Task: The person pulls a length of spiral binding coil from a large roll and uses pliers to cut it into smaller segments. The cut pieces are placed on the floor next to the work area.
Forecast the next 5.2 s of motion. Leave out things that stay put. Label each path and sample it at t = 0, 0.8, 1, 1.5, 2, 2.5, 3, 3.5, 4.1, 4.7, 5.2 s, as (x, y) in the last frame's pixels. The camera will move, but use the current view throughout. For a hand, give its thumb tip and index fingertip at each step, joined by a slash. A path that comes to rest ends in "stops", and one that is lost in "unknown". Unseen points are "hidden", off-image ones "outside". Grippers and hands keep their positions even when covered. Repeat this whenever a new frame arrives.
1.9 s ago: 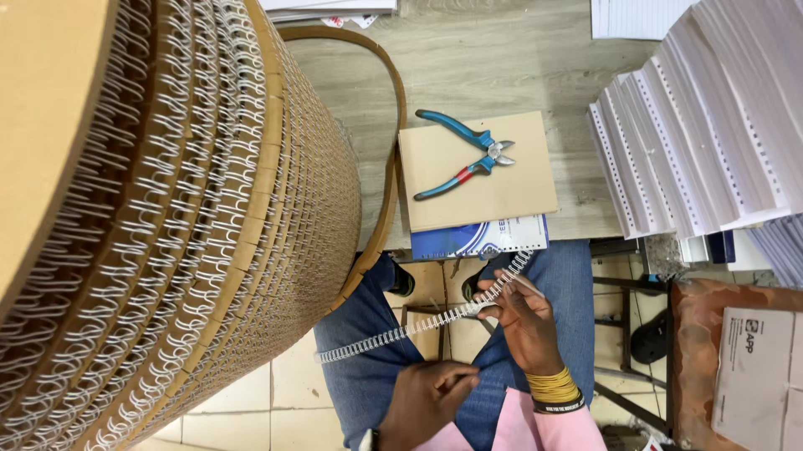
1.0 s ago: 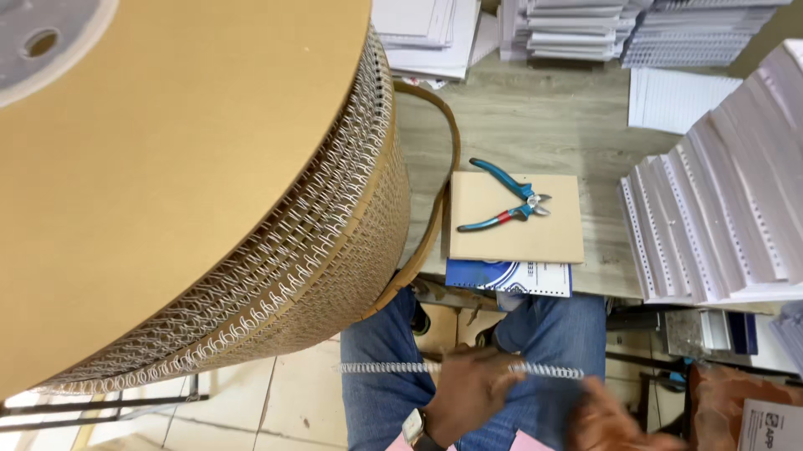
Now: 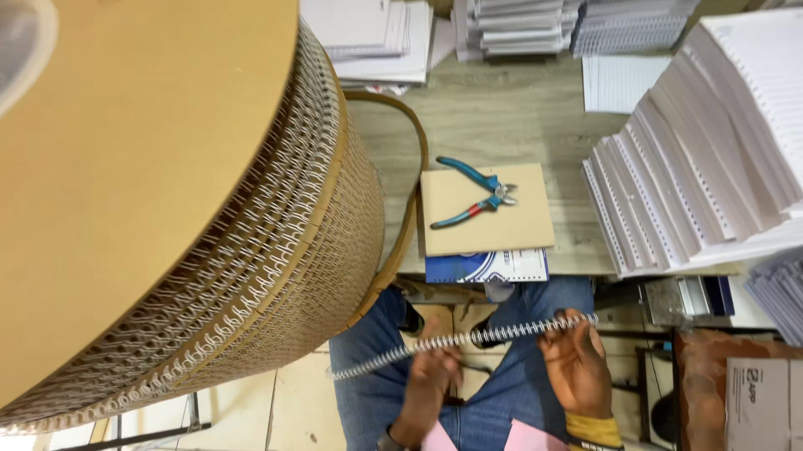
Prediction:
blue-handled cutting pliers: (484, 194) (484, 194) (484, 194) (481, 192) (508, 218) (439, 331) (438, 321) (444, 322) (513, 307) (588, 313) (494, 131)
long white binding coil strand: (467, 338) (430, 288) (431, 288) (432, 289) (426, 286) (427, 285) (429, 286) (391, 301) (383, 319) (388, 320) (391, 316)
short white coil segment: hidden hidden hidden hidden hidden hidden hidden (487, 280) (485, 284) (559, 287) (493, 149)
left hand: (447, 356)/(437, 324) (421, 276)/(432, 302) (421, 277)/(424, 308) (431, 281)/(438, 287) (427, 288)/(437, 277) (427, 283)/(435, 279) (426, 283)/(436, 280) (440, 294)/(436, 277) (432, 287)/(431, 280) (436, 299)/(444, 297) (441, 298)/(452, 320)
right hand: (583, 331)/(572, 323) (535, 295)/(530, 300) (533, 291)/(529, 298) (447, 224)/(466, 228) (508, 249)/(528, 244) (440, 361)/(436, 345) (438, 345)/(440, 329) (431, 337)/(432, 343) (497, 295)/(492, 303) (556, 289)/(554, 299) (510, 157)/(506, 140)

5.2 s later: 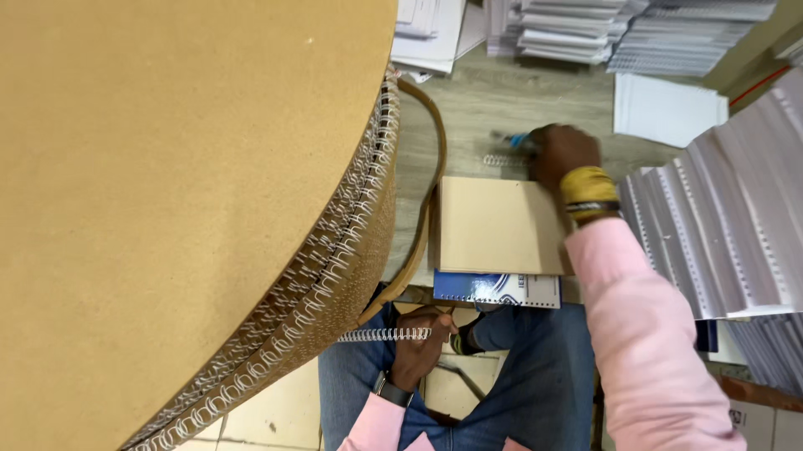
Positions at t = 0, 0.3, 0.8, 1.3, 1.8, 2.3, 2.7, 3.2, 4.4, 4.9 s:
blue-handled cutting pliers: (521, 142) (544, 348) (577, 338) (560, 331) (457, 356) (442, 345) (442, 346) (503, 328) (566, 150) (591, 198)
long white binding coil strand: (391, 335) (404, 349) (442, 339) (429, 305) (430, 305) (431, 302) (395, 318) (385, 346) (386, 333) (381, 336)
short white coil segment: hidden hidden hidden hidden hidden hidden (504, 312) (495, 308) (535, 143) (528, 144)
left hand: (450, 322)/(456, 344) (441, 340)/(486, 324) (397, 346)/(410, 343) (429, 293)/(430, 326) (428, 309)/(438, 303) (431, 303)/(441, 303) (452, 313)/(449, 306) (443, 318)/(445, 307) (442, 311)/(444, 304) (435, 317)/(443, 335)
right hand: (535, 173)/(531, 153) (508, 361)/(503, 357) (551, 336)/(557, 328) (535, 321)/(545, 324) (448, 391)/(465, 362) (435, 371)/(442, 360) (426, 361)/(434, 372) (483, 310)/(477, 318) (565, 174)/(575, 179) (572, 221)/(584, 227)

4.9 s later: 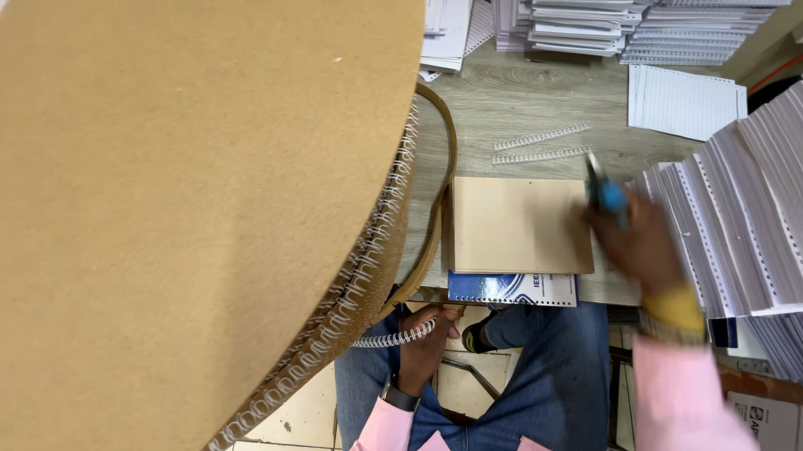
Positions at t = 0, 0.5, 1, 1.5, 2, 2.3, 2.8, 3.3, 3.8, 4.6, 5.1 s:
blue-handled cutting pliers: (606, 194) (570, 353) (584, 329) (584, 330) (583, 328) (506, 345) (457, 342) (473, 355) (525, 332) (543, 156) (583, 284)
long white binding coil strand: (397, 337) (446, 348) (446, 315) (445, 309) (448, 306) (448, 305) (448, 302) (404, 327) (394, 340) (394, 331) (392, 345)
short white coil segment: hidden hidden hidden hidden hidden hidden hidden (517, 310) (512, 305) (535, 169) (533, 149)
left hand: (450, 317)/(458, 334) (474, 345)/(487, 348) (438, 329)/(441, 320) (450, 313)/(450, 318) (450, 307)/(453, 307) (444, 306)/(458, 304) (445, 301)/(459, 300) (461, 315)/(463, 309) (457, 317)/(461, 311) (445, 306)/(448, 300) (441, 328)/(469, 334)
right hand: (588, 218)/(599, 224) (547, 351)/(552, 349) (561, 323)/(562, 324) (562, 323)/(565, 328) (560, 321)/(563, 326) (487, 380)/(491, 357) (452, 371)/(464, 366) (453, 360)/(457, 366) (521, 322)/(506, 323) (561, 178)/(561, 165) (561, 285)/(550, 289)

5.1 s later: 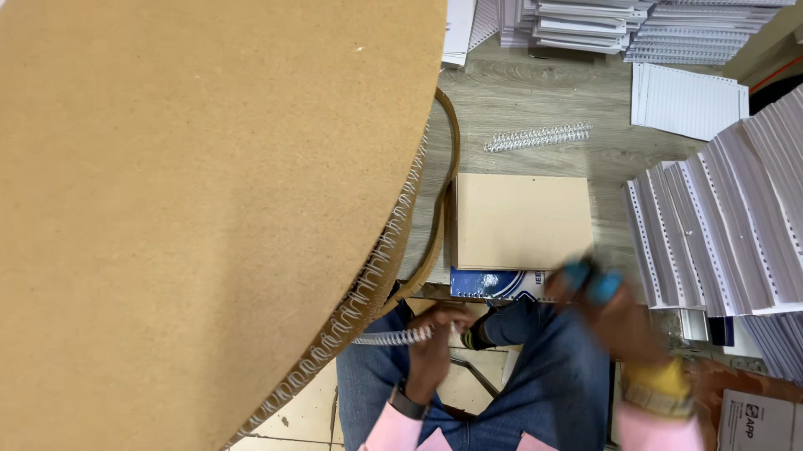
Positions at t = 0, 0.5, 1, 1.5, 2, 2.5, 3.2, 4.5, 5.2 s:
blue-handled cutting pliers: (590, 278) (597, 328) (587, 324) (473, 350) (462, 337) (454, 339) (628, 283) (523, 357) (587, 318)
long white binding coil strand: (397, 337) (454, 324) (452, 298) (451, 297) (452, 298) (409, 308) (394, 320) (423, 363) (451, 297)
short white coil segment: hidden hidden hidden hidden hidden (519, 299) (598, 281) (538, 142) (538, 142)
left hand: (446, 321)/(473, 326) (422, 332)/(432, 334) (452, 307)/(452, 306) (453, 298)/(464, 294) (452, 299)/(468, 296) (455, 312)/(469, 292) (451, 292)/(457, 288) (486, 342)/(507, 332) (442, 299)/(447, 296)
right hand: (567, 279)/(555, 283) (568, 322)/(576, 328) (559, 313)/(571, 315) (469, 380)/(476, 359) (455, 360)/(467, 342) (440, 347)/(441, 358) (587, 292)/(577, 269) (493, 362)/(496, 348) (556, 307)/(567, 313)

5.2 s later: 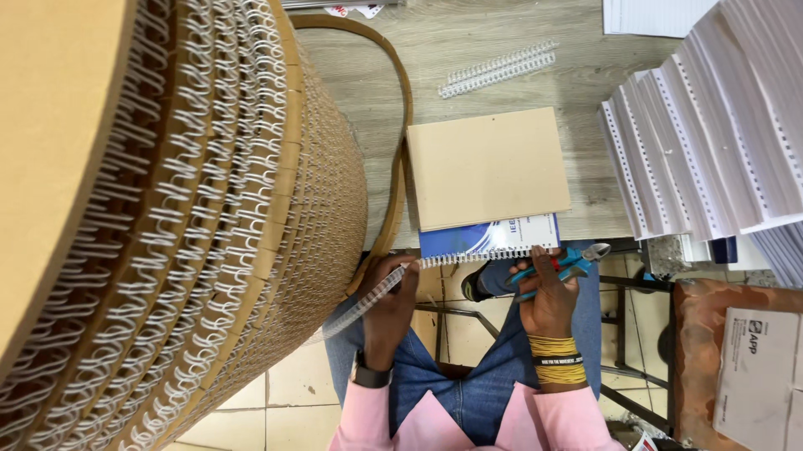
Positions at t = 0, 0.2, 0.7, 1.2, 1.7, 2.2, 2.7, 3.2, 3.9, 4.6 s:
blue-handled cutting pliers: (570, 263) (563, 276) (442, 302) (445, 297) (443, 295) (443, 297) (511, 272) (618, 232) (547, 203) (553, 265)
long white binding coil strand: (424, 263) (417, 261) (420, 261) (423, 260) (423, 262) (383, 285) (379, 299) (378, 296) (366, 329) (430, 292)
short white coil segment: hidden hidden hidden hidden hidden (499, 254) (499, 254) (590, 204) (489, 83) (489, 83)
left hand: (410, 268)/(417, 264) (416, 268)/(427, 264) (418, 264)/(434, 259) (421, 265)/(436, 257) (419, 268)/(434, 259) (447, 275)/(448, 267) (441, 274)/(445, 268) (437, 265)/(440, 255) (420, 293)/(450, 286) (392, 309)/(400, 307)
right hand: (537, 256)/(548, 260) (542, 266)/(538, 274) (444, 334)/(446, 318) (443, 324)/(449, 306) (440, 320)/(447, 303) (429, 310)/(445, 328) (499, 256)/(487, 268) (560, 212)/(566, 200) (519, 217)/(514, 222) (529, 279)/(534, 275)

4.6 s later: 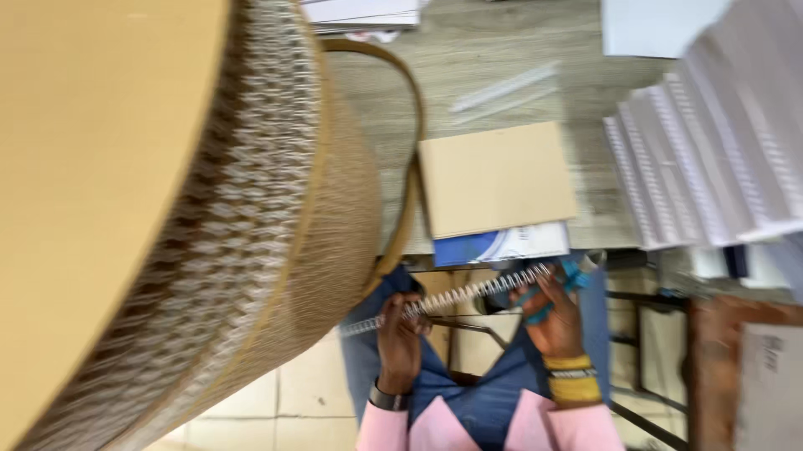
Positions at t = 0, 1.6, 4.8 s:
blue-handled cutting pliers: (567, 278) (802, 287) outside
long white binding coil strand: (445, 298) (168, 158) (610, 413)
left hand: (407, 313)/(416, 311) outside outside/(568, 423)
right hand: (543, 291)/(548, 287) (761, 354)/(737, 321) outside

